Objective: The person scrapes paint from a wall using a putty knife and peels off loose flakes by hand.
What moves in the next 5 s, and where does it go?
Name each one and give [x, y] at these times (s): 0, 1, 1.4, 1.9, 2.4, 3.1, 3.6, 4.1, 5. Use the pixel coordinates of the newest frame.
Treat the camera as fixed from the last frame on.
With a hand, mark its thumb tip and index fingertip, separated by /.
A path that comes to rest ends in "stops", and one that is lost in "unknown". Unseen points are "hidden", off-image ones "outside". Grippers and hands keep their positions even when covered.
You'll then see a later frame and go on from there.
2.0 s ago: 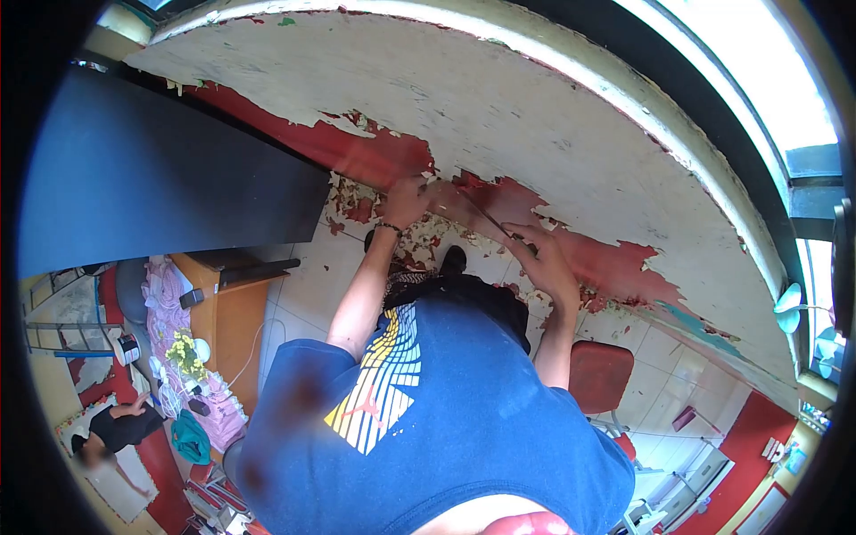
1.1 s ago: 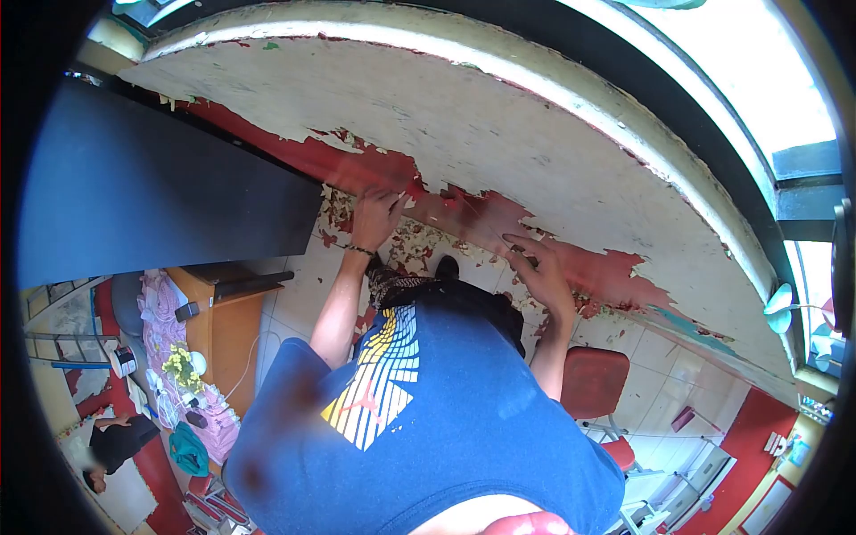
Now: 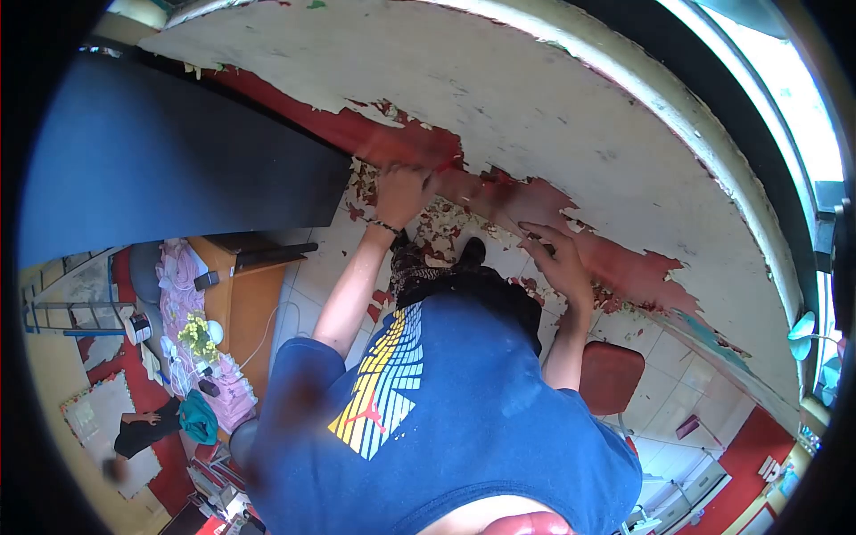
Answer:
metal putty knife: [524, 233] [539, 218] [542, 222] [539, 217] [536, 225] [532, 215] [491, 199] [488, 203] [481, 201]
left hand: [434, 177]/[427, 178] [391, 190]/[377, 178] [445, 164]/[436, 160] [362, 186]/[349, 182] [443, 163]/[435, 156] [402, 209]/[395, 210] [480, 189]/[497, 197] [475, 187]/[489, 195] [469, 181]/[485, 188]
right hand: [526, 245]/[524, 232] [550, 247]/[548, 228] [553, 241]/[547, 222] [550, 240]/[547, 223] [544, 243]/[543, 226] [547, 243]/[546, 224] [498, 224]/[497, 210] [489, 224]/[489, 208] [482, 217]/[481, 204]

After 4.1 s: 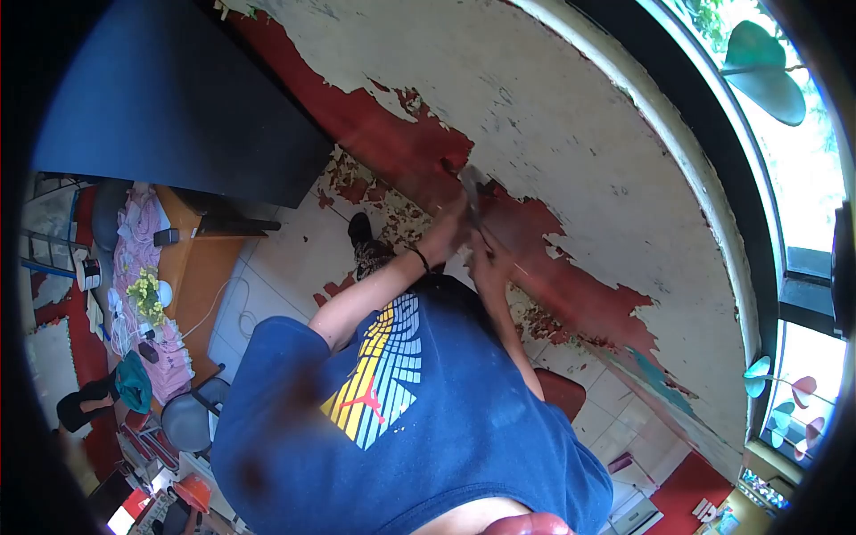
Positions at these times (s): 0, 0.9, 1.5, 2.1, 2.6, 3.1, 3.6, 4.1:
metal putty knife: [476, 214] [470, 211] [486, 221] [479, 210] [485, 211] [490, 211] [493, 208] [496, 206]
left hand: [467, 197]/[478, 207] [462, 189]/[475, 200] [478, 194]/[486, 203] [470, 188]/[481, 198] [472, 184]/[483, 191] [472, 177]/[485, 187] [476, 178]/[490, 190] [476, 175]/[494, 189]
right hand: [474, 235]/[476, 220] [470, 227]/[470, 214] [487, 246]/[479, 237] [481, 238]/[478, 224] [487, 239]/[482, 226] [492, 242]/[486, 227] [495, 240]/[485, 233] [500, 240]/[492, 225]

